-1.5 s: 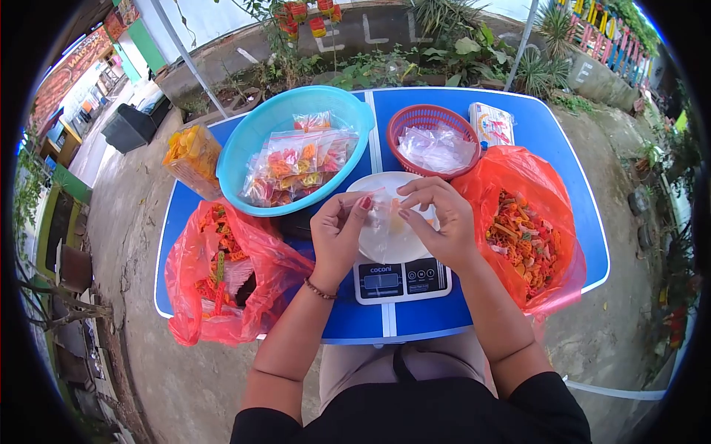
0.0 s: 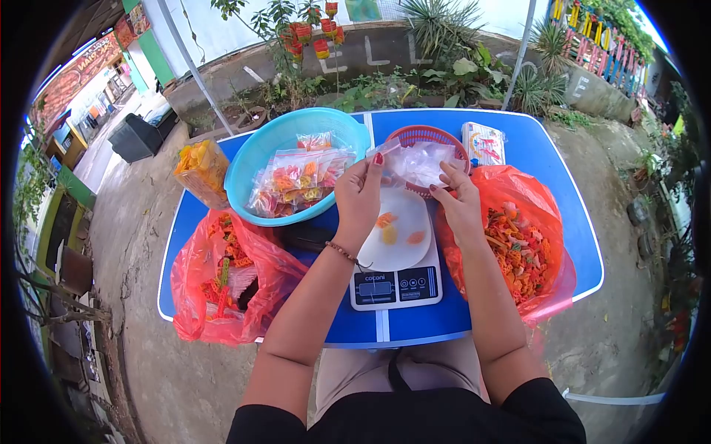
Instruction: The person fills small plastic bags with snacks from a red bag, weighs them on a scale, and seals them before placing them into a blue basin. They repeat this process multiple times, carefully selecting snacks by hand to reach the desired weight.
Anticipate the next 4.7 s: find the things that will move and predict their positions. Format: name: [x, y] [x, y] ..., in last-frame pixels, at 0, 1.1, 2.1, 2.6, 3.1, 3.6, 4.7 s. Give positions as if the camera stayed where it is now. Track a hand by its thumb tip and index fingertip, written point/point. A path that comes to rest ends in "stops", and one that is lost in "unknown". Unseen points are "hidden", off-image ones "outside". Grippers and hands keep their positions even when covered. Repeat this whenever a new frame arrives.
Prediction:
small clear zip bag: [387, 162] [371, 232] [363, 232] [366, 233] [370, 230] [356, 230] [361, 224]
yellow snack piece: [389, 235] hidden hidden [395, 214] [382, 225] [344, 245] hidden
orange snack piece: [386, 220] [386, 220] [386, 220] hidden hidden hidden [400, 219]
left hand: [378, 160]/[386, 159] [380, 252]/[376, 215] [380, 242]/[360, 202] [384, 246]/[363, 204] [388, 243]/[373, 205] [383, 241]/[353, 195] [379, 233]/[357, 197]
right hand: [435, 188]/[440, 166] [381, 271]/[375, 248] [391, 243]/[389, 226] [407, 215]/[404, 205] [394, 227]/[395, 223] [391, 236]/[381, 224] [393, 226]/[390, 218]

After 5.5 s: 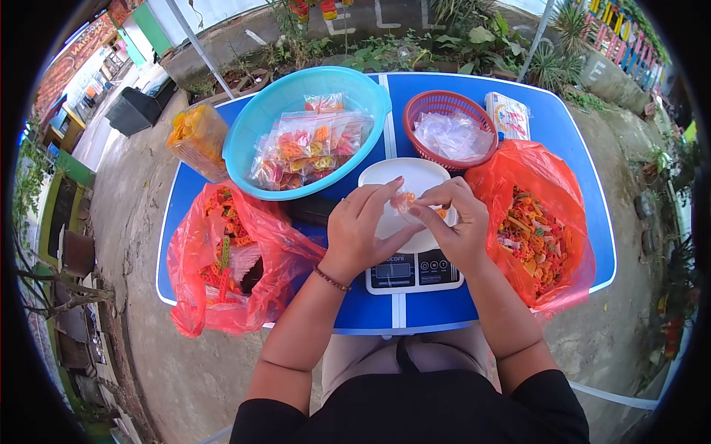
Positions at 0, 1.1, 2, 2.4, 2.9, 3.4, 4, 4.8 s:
small clear zip bag: [394, 211] [390, 207] [390, 209] [402, 193] [401, 199] [407, 198] [405, 226] [407, 220]
yellow snack piece: hidden hidden hidden hidden hidden [404, 225] [402, 253] hidden
orange snack piece: [407, 200] [377, 222] [390, 211] [395, 205] [389, 211] [389, 224] [389, 240] hidden
orange snack piece: [441, 213] [422, 190] [410, 199] [404, 204] [405, 210] [407, 222] [410, 238] [410, 226]
left hand: [413, 223]/[401, 179] [412, 223]/[394, 175] [408, 225]/[394, 177] [406, 221]/[395, 189] [406, 225]/[401, 202] [397, 211]/[395, 194] [395, 210]/[396, 206] [397, 211]/[391, 209]
right hand: [418, 210]/[418, 201] [428, 203]/[429, 184] [408, 222]/[403, 211] [424, 197]/[425, 189] [420, 205]/[425, 202] [420, 208]/[418, 203] [423, 208]/[423, 205] [430, 217]/[430, 213]

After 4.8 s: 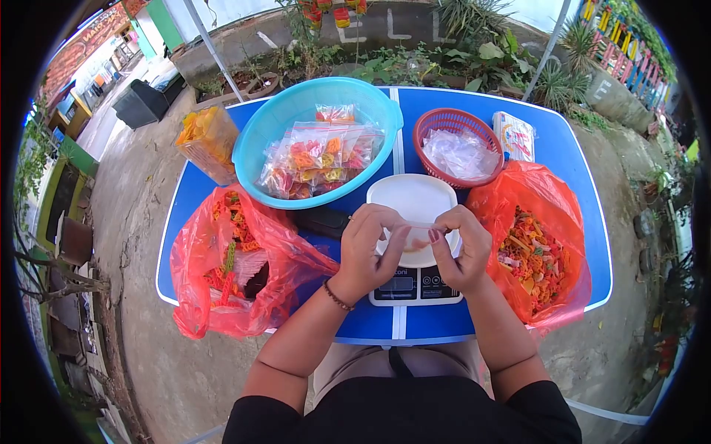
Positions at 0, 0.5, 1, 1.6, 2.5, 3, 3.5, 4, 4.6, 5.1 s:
small clear zip bag: [414, 236] [416, 241] [416, 241] [419, 236] [417, 191] [359, 144] stops
orange snack piece: [419, 243] hidden hidden [423, 246] [413, 207] hidden hidden hidden hidden hidden
left hand: [405, 227]/[400, 225] [412, 235]/[408, 233] [408, 234]/[409, 230] [410, 235]/[411, 223] [391, 216]/[396, 195] [356, 198]/[345, 161] [371, 202]/[363, 172] [458, 268]/[477, 250] [507, 280]/[516, 240] [498, 283]/[518, 247]
right hand: [436, 234]/[437, 231] [431, 237]/[432, 236] [429, 239]/[431, 237] [428, 232]/[431, 233] [427, 222]/[425, 207] [375, 180]/[363, 148] [383, 190]/[379, 160] [526, 238]/[518, 230] [541, 257]/[546, 231] [558, 271]/[553, 252]

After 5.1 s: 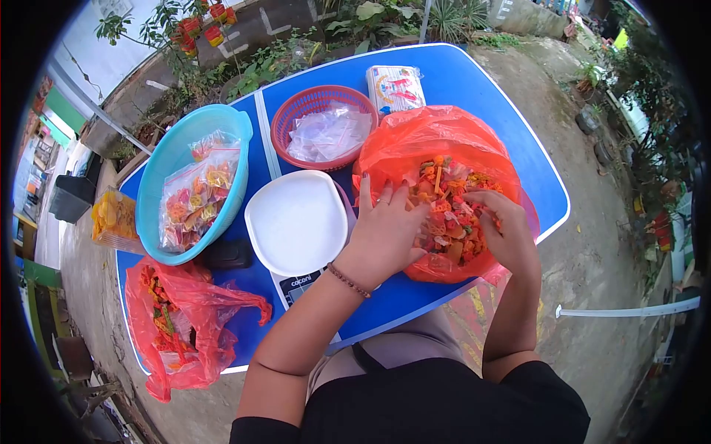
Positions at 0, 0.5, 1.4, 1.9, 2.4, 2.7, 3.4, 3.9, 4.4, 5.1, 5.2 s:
pink round snack piece: hidden hidden hidden hidden hidden hidden hidden [297, 197] [307, 207] [306, 217] [305, 217]
left hand: [417, 251]/[426, 205] [416, 250]/[422, 212] [439, 233]/[436, 209] [426, 232]/[433, 212] [423, 219]/[430, 197] [424, 223]/[431, 204] [400, 213]/[409, 188] [289, 231]/[283, 211] [290, 234]/[281, 211] [281, 227]/[274, 219] [283, 230]/[278, 219]
right hand: [484, 215]/[468, 197] [448, 234]/[438, 214] [451, 224]/[450, 214] [467, 216]/[467, 206] [495, 228]/[487, 207] [499, 222]/[489, 202] [464, 197]/[462, 185] [310, 197]/[297, 188] [320, 209]/[308, 202] [321, 215]/[305, 208] [320, 214]/[303, 208]

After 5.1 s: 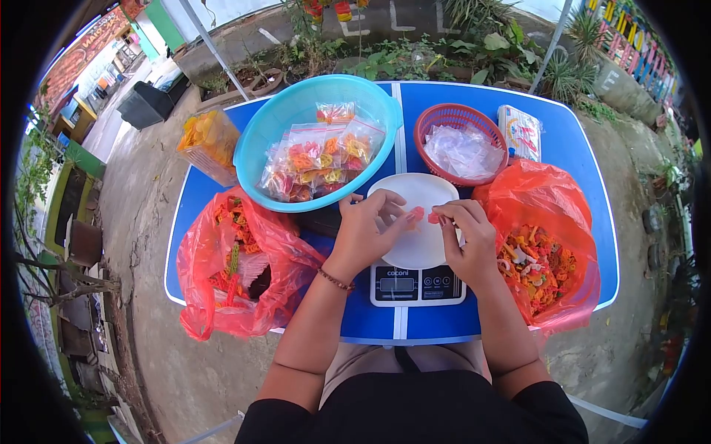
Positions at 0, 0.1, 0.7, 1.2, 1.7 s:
right hand: [448, 222]/[440, 211] [448, 222]/[439, 211] [446, 225]/[435, 215] [443, 229]/[430, 219] [452, 220]/[445, 196]

